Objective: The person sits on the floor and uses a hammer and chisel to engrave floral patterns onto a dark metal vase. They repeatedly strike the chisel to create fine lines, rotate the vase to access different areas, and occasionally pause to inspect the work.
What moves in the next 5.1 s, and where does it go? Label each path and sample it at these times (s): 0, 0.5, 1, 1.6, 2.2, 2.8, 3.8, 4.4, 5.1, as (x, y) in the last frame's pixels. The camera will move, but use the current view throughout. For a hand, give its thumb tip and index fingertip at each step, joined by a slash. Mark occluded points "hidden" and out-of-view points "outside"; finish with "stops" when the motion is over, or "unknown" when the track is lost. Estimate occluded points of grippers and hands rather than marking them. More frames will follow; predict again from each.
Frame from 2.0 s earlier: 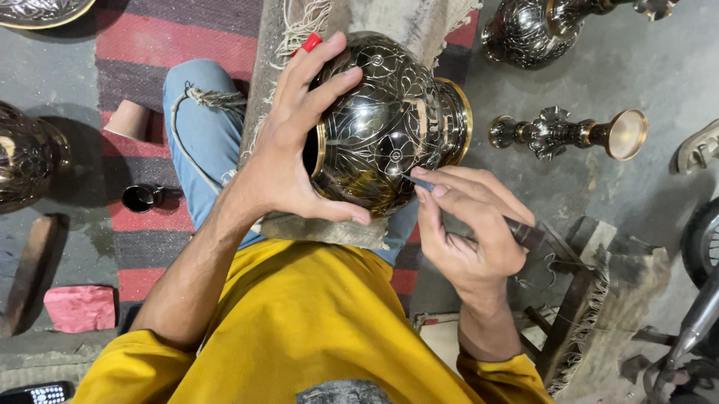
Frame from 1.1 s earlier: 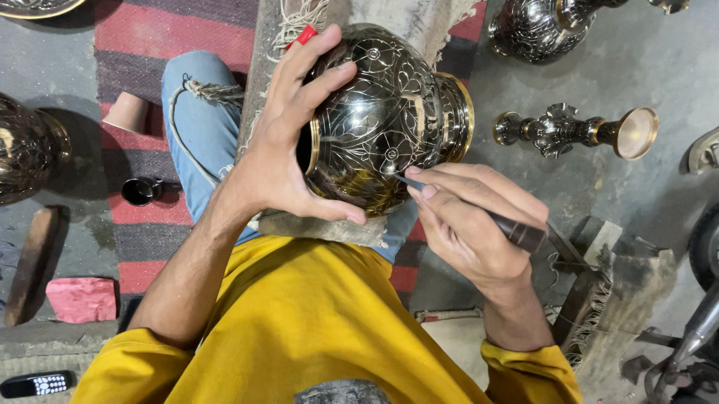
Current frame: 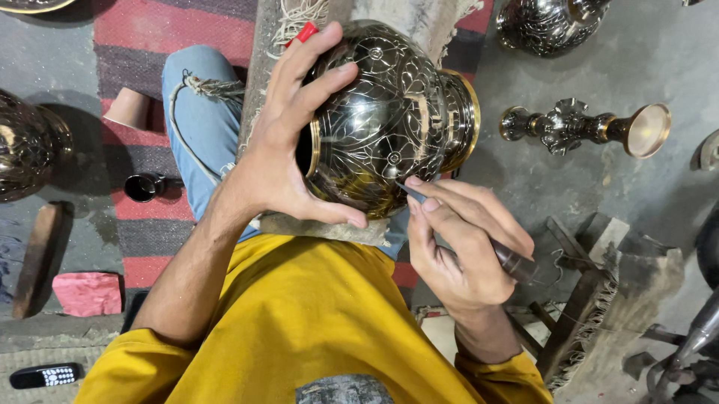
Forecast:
dark-handled engraving chisel: (467, 230) (471, 230) (469, 226) (488, 155) (487, 146) (497, 146) (490, 179) (486, 180) (492, 159)
right hand: (414, 190)/(431, 197) (411, 195)/(428, 202) (409, 194)/(425, 201) (426, 146)/(447, 145) (420, 143)/(432, 134) (427, 141)/(443, 138) (432, 151)/(456, 152) (425, 158)/(446, 156) (429, 135)/(449, 128)

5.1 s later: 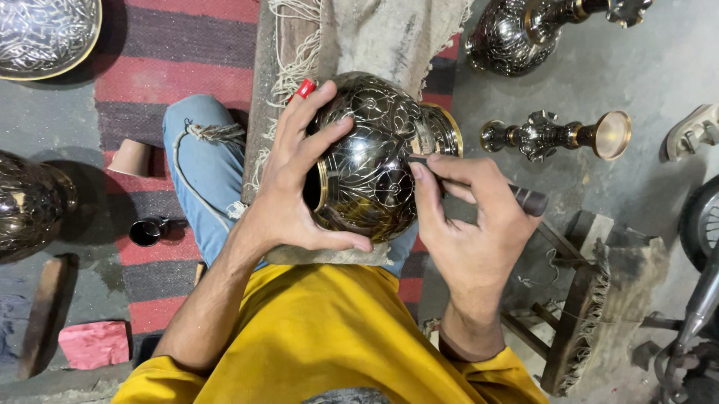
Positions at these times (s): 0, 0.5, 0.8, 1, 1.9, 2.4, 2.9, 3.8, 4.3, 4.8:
dark-handled engraving chisel: (476, 182) (476, 183) (472, 184) (473, 179) (485, 175) (485, 157) (480, 180) (472, 153) (495, 195) (445, 231)
left hand: (369, 243)/(348, 123) (367, 242)/(347, 122) (368, 243)/(347, 121) (367, 243)/(346, 121) (321, 169)/(302, 122) (392, 253)/(374, 118) (341, 234)/(301, 169) (349, 189)/(311, 179) (370, 248)/(326, 180) (373, 253)/(332, 192)
right hand: (420, 165)/(436, 159) (419, 168)/(436, 161) (417, 170)/(430, 164) (425, 172)/(438, 163) (449, 146)/(474, 168) (448, 126)/(476, 147) (448, 158)/(472, 176) (439, 126)/(464, 147) (473, 190)/(502, 174) (417, 217)/(444, 213)

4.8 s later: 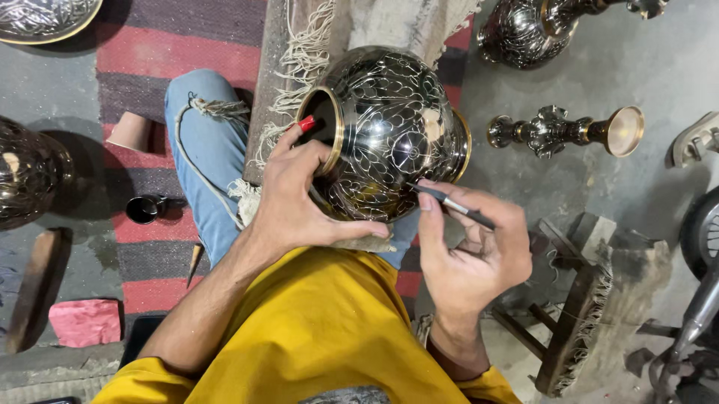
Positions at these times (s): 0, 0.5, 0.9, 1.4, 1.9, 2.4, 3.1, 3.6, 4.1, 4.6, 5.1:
dark-handled engraving chisel: (461, 209) (464, 223) (466, 220) (468, 220) (491, 206) (489, 209) (486, 209) (490, 199) (477, 221) (470, 218) (471, 215)
left hand: (381, 233)/(341, 166) (380, 236)/(347, 164) (379, 238)/(345, 163) (377, 235)/(343, 166) (376, 233)/(338, 170) (374, 236)/(333, 178) (374, 237)/(330, 182) (370, 235)/(328, 181) (371, 237)/(331, 180) (330, 184)/(328, 173) (327, 170)/(328, 171)
right hand: (431, 194)/(460, 190) (425, 190)/(450, 197) (423, 191)/(445, 195) (427, 190)/(449, 197) (441, 185)/(469, 184) (427, 180)/(449, 190) (415, 180)/(443, 181) (424, 183)/(444, 185) (426, 183)/(443, 194) (421, 187)/(439, 196) (417, 184)/(434, 190)

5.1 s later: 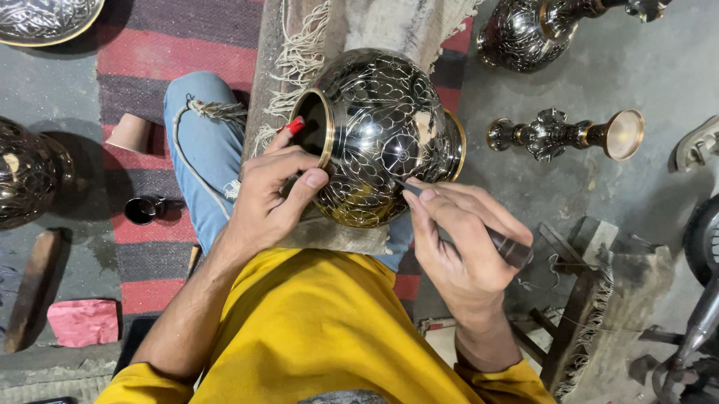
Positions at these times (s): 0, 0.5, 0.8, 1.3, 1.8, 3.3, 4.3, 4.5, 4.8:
round dark engraved metal vase: (376, 137) (373, 132) (368, 131) (361, 99) (362, 61) (24, 48) (63, 88) stops
dark-handled engraving chisel: (463, 219) (472, 209) (503, 210) (486, 207) (421, 215) (425, 195) (479, 258) (456, 336) (414, 343)
left hand: (321, 173)/(323, 173) (325, 179)/(323, 168) (354, 242)/(321, 158) (358, 198)/(324, 116) (361, 83)/(343, 37) (97, 56)/outside (192, 211)/(193, 204) (221, 257)/(217, 244) (243, 269)/(225, 243)
right hand: (410, 187)/(426, 193) (416, 193)/(434, 198) (469, 197)/(492, 193) (460, 179)/(482, 197) (404, 180)/(421, 198) (408, 162)/(417, 181) (479, 229)/(481, 234) (461, 303)/(458, 305) (408, 319)/(416, 321)

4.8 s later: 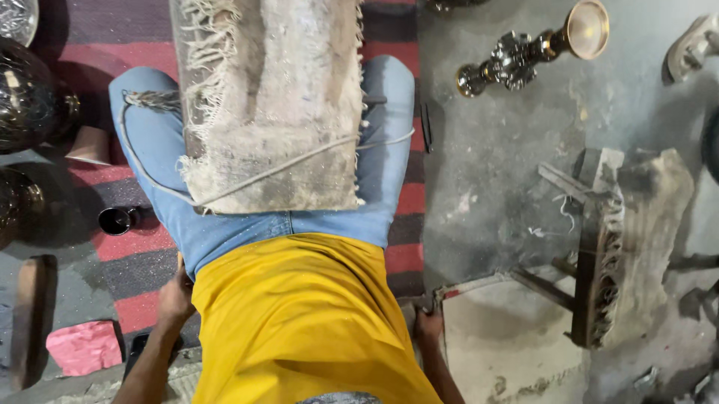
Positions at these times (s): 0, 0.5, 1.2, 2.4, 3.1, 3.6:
dark-handled engraving chisel: (427, 311) (438, 295) (408, 168) (246, 202) (211, 245) (215, 236)
small chisel with light wooden handle: (169, 266) (154, 268) (131, 272) (217, 245) (208, 259) (226, 261)
left hand: (228, 260)/(207, 240) (207, 232)/(185, 222) (132, 246)/(123, 254) (221, 242)/(197, 242) (192, 246)/(183, 233) (187, 251)/(173, 233)
right hand: (415, 287)/(425, 289) (426, 267)/(432, 272) (396, 136)/(395, 145) (212, 223)/(212, 214) (183, 255)/(176, 255) (222, 242)/(207, 223)

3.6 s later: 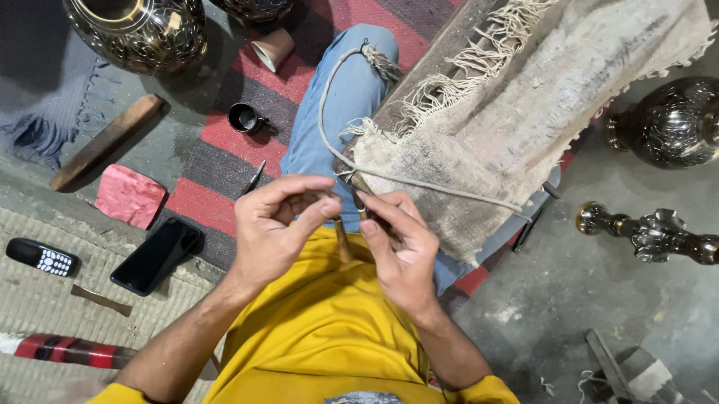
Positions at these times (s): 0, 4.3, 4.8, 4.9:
gray sharpening stone: hidden outside outside (595, 27)
left hand: (331, 206)/(331, 182) outside outside (549, 61)/(581, 3)
right hand: (365, 220)/(363, 195) (547, 170)/(525, 182) (572, 189)/(574, 190) (611, 189)/(620, 186)

